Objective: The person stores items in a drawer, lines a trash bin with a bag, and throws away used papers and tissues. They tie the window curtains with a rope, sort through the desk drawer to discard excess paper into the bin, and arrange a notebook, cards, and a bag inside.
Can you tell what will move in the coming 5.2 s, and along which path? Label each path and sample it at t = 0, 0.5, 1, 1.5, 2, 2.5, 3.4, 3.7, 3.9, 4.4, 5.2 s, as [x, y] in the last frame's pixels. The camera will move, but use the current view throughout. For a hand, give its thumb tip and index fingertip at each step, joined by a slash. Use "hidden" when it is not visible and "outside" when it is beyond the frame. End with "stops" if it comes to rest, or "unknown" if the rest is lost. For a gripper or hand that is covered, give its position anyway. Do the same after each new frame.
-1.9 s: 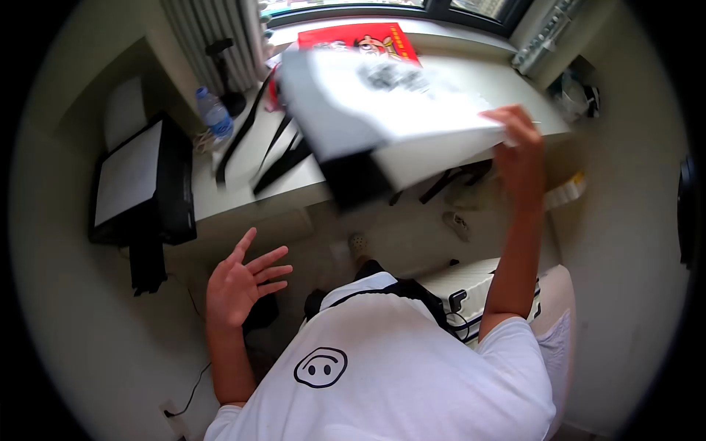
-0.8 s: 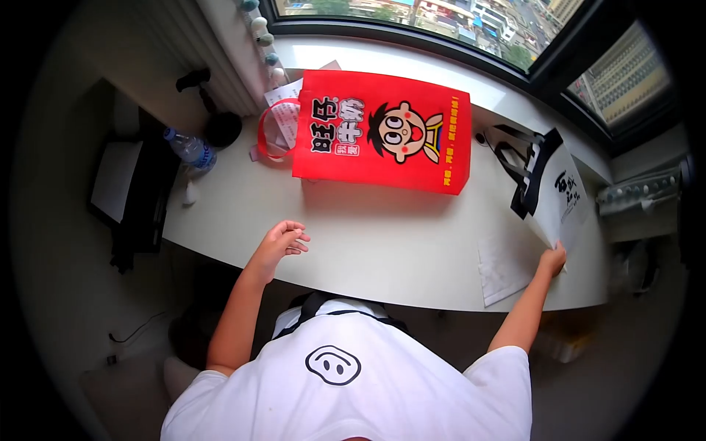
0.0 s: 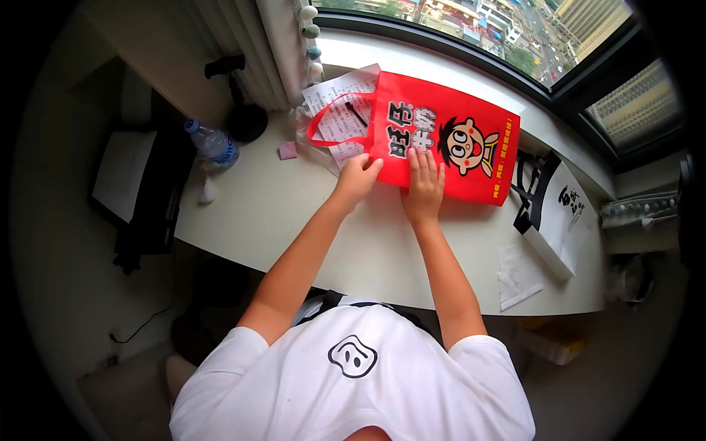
red cartoon tote bag: [443, 138] [491, 123] [479, 131] [461, 153] stops
small black pen: [356, 114] [356, 114] [288, 181] [224, 257] hidden hidden hidden hidden hidden hidden hidden
handwritten sheet with crumpled tissues: [342, 110] [357, 121] [366, 130] [349, 128] [349, 128] [349, 128] [352, 105] [334, 108] [323, 122] [165, 273] [125, 335]
left hand: [380, 160]/[382, 162] [384, 173]/[377, 154] [354, 125]/[349, 125] [235, 263]/[233, 264] [185, 322]/[188, 324] [206, 331]/[208, 330] [228, 362]/[230, 362] [212, 347]/[214, 346] [180, 298]/[182, 295] [143, 282]/[175, 230] [124, 330]/[125, 321]
right hand: [408, 183]/[412, 151] [470, 162]/[483, 143] [464, 165]/[474, 142] [433, 209]/[443, 181] [357, 235]/[358, 222] [325, 272]/[322, 260] [337, 129]/[343, 103] [356, 106]/[355, 85] [367, 115]/[368, 83] [212, 263]/[216, 238] [165, 338]/[147, 307]

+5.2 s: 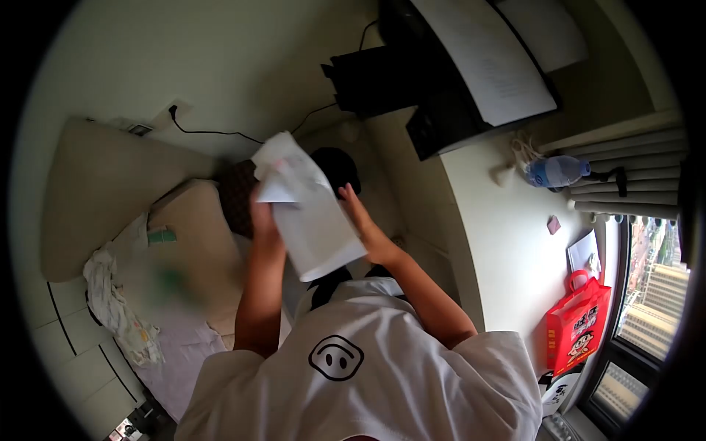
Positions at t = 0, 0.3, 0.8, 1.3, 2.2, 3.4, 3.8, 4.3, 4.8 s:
handwritten sheet with crumpled tissues: [307, 207] [285, 184] [324, 192] [325, 169] [320, 159] hidden hidden hidden hidden
small pink note: [554, 225] [554, 225] hidden hidden hidden [554, 225] [470, 220] [321, 171] hidden
left hand: [273, 172]/[290, 162] [296, 189]/[288, 178] [330, 218]/[330, 201] [333, 183]/[329, 172] [289, 217]/[289, 215] [307, 234]/[306, 234] [440, 221]/[439, 217] [318, 170]/[315, 168] [279, 250]/[279, 245]
right hand: [338, 249]/[349, 186] [299, 210]/[315, 186] [333, 211]/[332, 207] [343, 197]/[345, 184] [349, 220]/[349, 221] [552, 223]/[560, 226] [475, 222]/[474, 216] [414, 232]/[411, 224] [517, 271]/[519, 267]

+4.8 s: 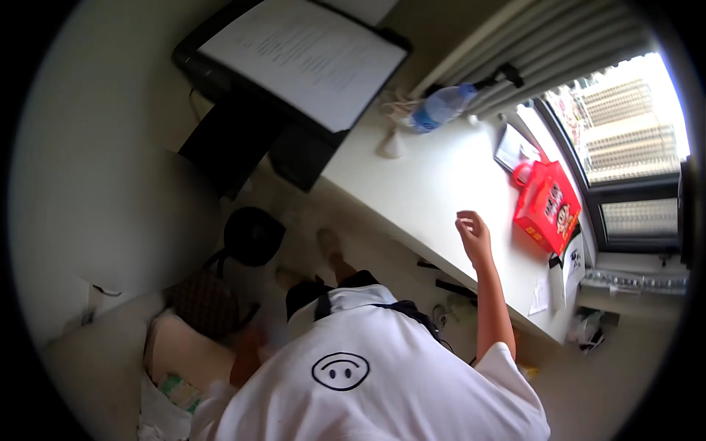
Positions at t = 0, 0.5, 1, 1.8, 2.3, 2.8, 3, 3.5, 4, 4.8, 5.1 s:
folded white paper with tissue wad: [515, 150] [522, 149] [512, 161] [455, 209] [445, 201] [428, 189] [419, 179] [330, 199] [243, 267] [251, 238] [254, 240]
white tissue: hidden hidden hidden [517, 153] [517, 153] [506, 146] [513, 147] [354, 210] [253, 270] hidden hidden
left hand: [260, 329]/[257, 325] [269, 315]/[265, 312] [270, 315]/[268, 314] [454, 199]/[443, 183] [448, 190]/[447, 182] [444, 181]/[437, 167] [437, 176]/[428, 163] [350, 232]/[331, 210] [247, 277]/[232, 275] [251, 251]/[246, 244] [250, 327]/[252, 328]
right hand: [459, 222]/[458, 215] [497, 139]/[523, 133] [526, 155]/[526, 152] [456, 241]/[453, 219] [531, 189]/[541, 192] [512, 153]/[519, 156] [517, 154]/[517, 154] [362, 245]/[353, 228] [312, 258]/[304, 253] [334, 259]/[329, 258] [408, 296]/[401, 289]

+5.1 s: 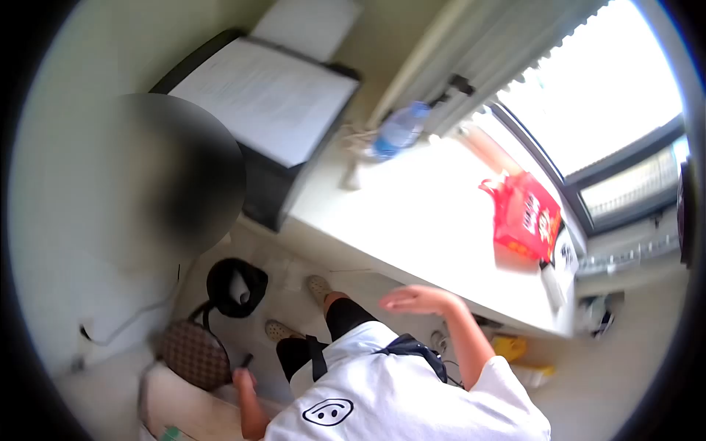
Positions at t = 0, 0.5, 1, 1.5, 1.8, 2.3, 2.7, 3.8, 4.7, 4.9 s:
red cartoon tote bag: [526, 215] [535, 216] [529, 244] stops
crumpled white tissue: hidden [504, 174] [487, 178] [351, 281] [273, 299] [233, 272] stops
white tissue scrap: [222, 234] [222, 234] [222, 234] [222, 234] [222, 234] [222, 234] [222, 234] [222, 234] [222, 232] [208, 260]
left hand: [243, 368]/[246, 369] [284, 356]/[283, 359] [288, 332]/[284, 336] [276, 366]/[277, 367] [278, 403]/[282, 401] [327, 417]/[332, 417] [238, 389]/[239, 386] [189, 347]/[186, 349] [197, 347]/[191, 348] [195, 346]/[188, 345]
right hand: [390, 307]/[383, 303] [513, 167]/[517, 166] [492, 178]/[497, 174] [366, 264]/[350, 259] [255, 305]/[260, 300] [251, 292]/[257, 287] [316, 288]/[315, 286] [268, 260]/[271, 257] [223, 232]/[224, 234] [216, 266]/[217, 266]

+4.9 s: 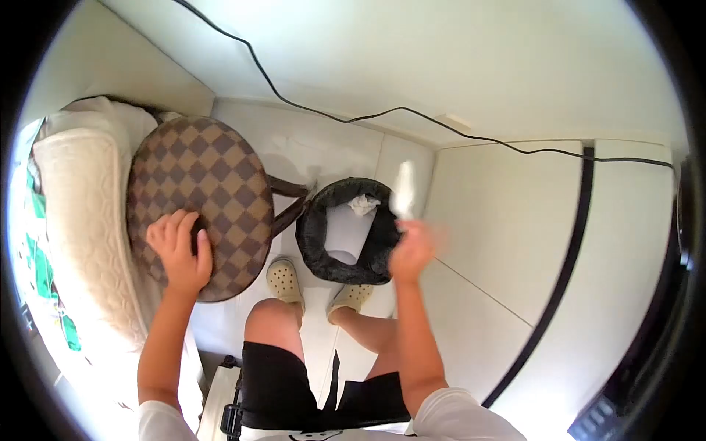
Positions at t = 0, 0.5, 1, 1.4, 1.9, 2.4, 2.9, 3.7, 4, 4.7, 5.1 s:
white tissue scrap: [404, 190] [367, 208] [367, 208] [367, 208] [367, 208] [367, 208] hidden hidden hidden hidden hidden
plastic water bottle: [584, 421] [584, 421] [584, 421] [585, 433] hidden [399, 352] hidden hidden hidden hidden hidden
left hand: [200, 234]/[192, 215] [203, 297]/[171, 227] [191, 361]/[181, 329] [220, 413]/[210, 390] [172, 383]/[175, 368] [164, 431]/[165, 428] [168, 417]/[170, 413] outside [564, 426]/[576, 412] unknown
right hand: [410, 229]/[403, 225] outside/[363, 440] outside [587, 435]/[588, 435] unknown

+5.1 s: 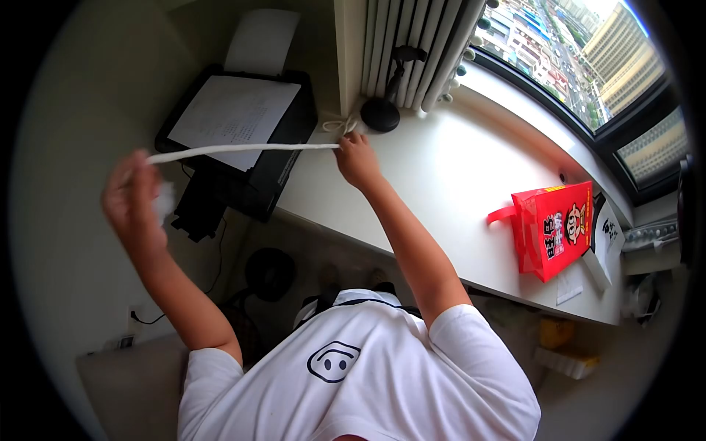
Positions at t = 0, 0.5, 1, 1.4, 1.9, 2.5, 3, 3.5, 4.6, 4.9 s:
white tasseled rope: [259, 147] [255, 170] [326, 138] [329, 195] [459, 167] [503, 200] [500, 136] [483, 53] [514, 46] [512, 61]
gray pom-pom curtain: [417, 46] [417, 46] [417, 46] [417, 46] [417, 46] [417, 46] outside outside outside outside
left hand: [138, 155]/[151, 178] [49, 244]/[62, 244] [90, 163]/[99, 171] [76, 201]/[82, 205] [423, 160]/[423, 149] [537, 155]/[533, 142] [488, 23]/outside outside outside outside
right hand: [336, 150]/[340, 145] [435, 119]/[433, 130] [542, 137]/[536, 144] [562, 202]/[566, 214] [363, 179]/[380, 111] [543, 151]/[538, 176] [557, 86]/[547, 87] outside [510, 19]/[509, 14] [566, 82]/[564, 71]

